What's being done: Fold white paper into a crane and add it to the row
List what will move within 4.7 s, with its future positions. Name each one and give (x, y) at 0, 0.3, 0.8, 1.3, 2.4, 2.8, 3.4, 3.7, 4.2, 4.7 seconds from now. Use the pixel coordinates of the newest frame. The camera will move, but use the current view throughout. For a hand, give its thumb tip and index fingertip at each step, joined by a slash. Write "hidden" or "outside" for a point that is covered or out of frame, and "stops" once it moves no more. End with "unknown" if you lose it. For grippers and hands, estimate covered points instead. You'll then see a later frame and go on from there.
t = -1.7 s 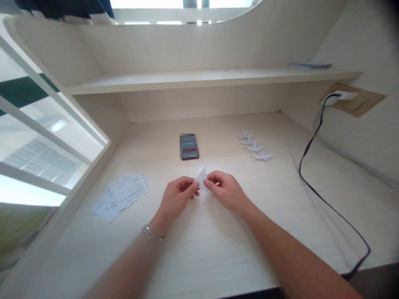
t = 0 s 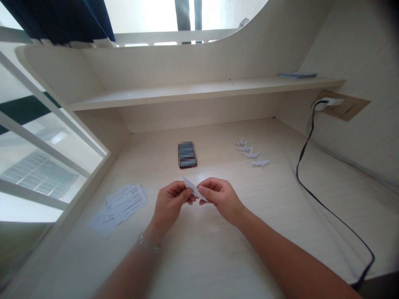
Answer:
folded white paper: (195, 190) (195, 190) (196, 188) (193, 189) (191, 187) (191, 189) (187, 190) (186, 190) (186, 191) (202, 195)
left hand: (193, 191)/(194, 191) (194, 193)/(195, 192) (196, 192)/(198, 187) (198, 195)/(196, 179) (194, 193)/(192, 180) (193, 192)/(192, 182) (193, 191)/(189, 179) (188, 192)/(189, 180) (187, 192)/(187, 179) (192, 188)/(195, 183)

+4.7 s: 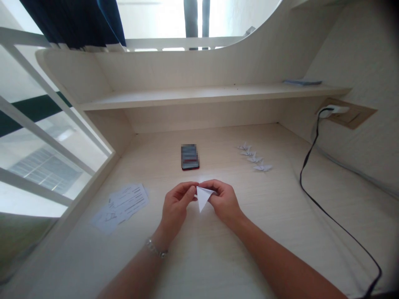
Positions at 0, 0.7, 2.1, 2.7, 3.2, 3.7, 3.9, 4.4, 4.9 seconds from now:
folded white paper: (203, 197) (204, 201) (202, 192) (199, 184) (198, 190) stops
right hand: (203, 193)/(199, 186) (200, 197)/(199, 193) (203, 190)/(201, 185) (199, 194)/(202, 176) (203, 190)/(198, 178) (203, 189)/(200, 184) stops

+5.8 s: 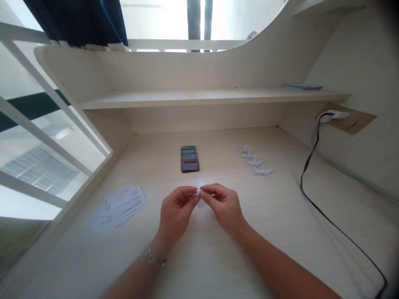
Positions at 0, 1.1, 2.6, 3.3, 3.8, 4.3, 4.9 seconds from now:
left hand: (199, 198)/(196, 191) (200, 199)/(198, 190) (204, 202)/(196, 191) (204, 204)/(198, 192) (204, 203)/(203, 190) (206, 201)/(199, 207) (200, 195)/(198, 203)
right hand: (202, 194)/(200, 191) (203, 193)/(202, 194) (200, 200)/(202, 192) (205, 193)/(208, 187) stops

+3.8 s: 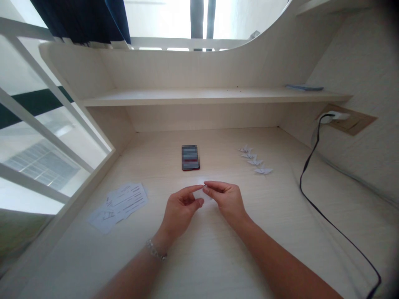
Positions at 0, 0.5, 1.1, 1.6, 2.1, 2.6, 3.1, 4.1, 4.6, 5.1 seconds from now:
folded white paper: (204, 196) (202, 194) (203, 197) (204, 198) (204, 195) (205, 204) (199, 193) (199, 195) (198, 196) (195, 194)
left hand: (204, 201)/(203, 188) (206, 199)/(200, 204) (200, 193)/(199, 200) (200, 193)/(199, 199) (209, 204)/(204, 198) (206, 201)/(206, 204) (198, 192)/(200, 193) (198, 191)/(198, 194) (197, 190)/(197, 193) (192, 188)/(194, 189)
right hand: (204, 190)/(204, 183) (206, 188)/(206, 183) (204, 189)/(206, 184) (205, 189)/(207, 185) (207, 188)/(208, 184) (203, 196)/(204, 187) (196, 202)/(199, 193) (204, 188)/(204, 192) (202, 189)/(203, 195) (201, 188)/(201, 197)

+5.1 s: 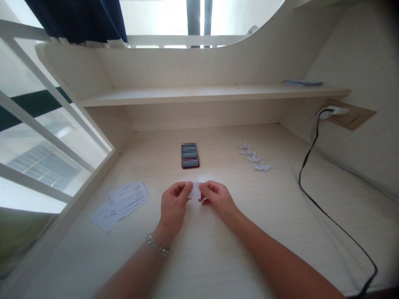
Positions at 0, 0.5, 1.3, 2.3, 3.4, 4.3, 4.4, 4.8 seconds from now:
folded white paper: (195, 191) (193, 189) (198, 195) (198, 192) (197, 189) (198, 200) stops
left hand: (192, 185)/(194, 186) (190, 183)/(192, 186) (194, 185)/(196, 188) (198, 188)/(198, 186) (196, 188)/(195, 185) (198, 194)/(199, 192) stops
right hand: (201, 185)/(201, 194) (197, 191)/(201, 203) (201, 187)/(202, 191) (200, 190)/(200, 189) (200, 188)/(200, 193) (200, 194)/(200, 192) stops

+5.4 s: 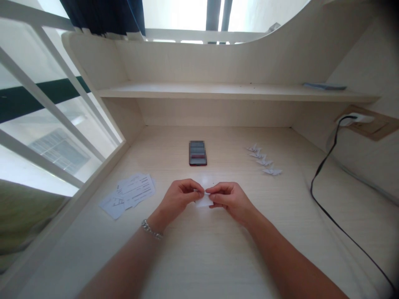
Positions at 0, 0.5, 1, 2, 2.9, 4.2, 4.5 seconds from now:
left hand: (204, 194)/(204, 193) (205, 195)/(205, 193) (203, 191)/(204, 186) (203, 188)/(201, 181) (204, 191)/(202, 183) (202, 186)/(202, 182) (206, 193)/(200, 184)

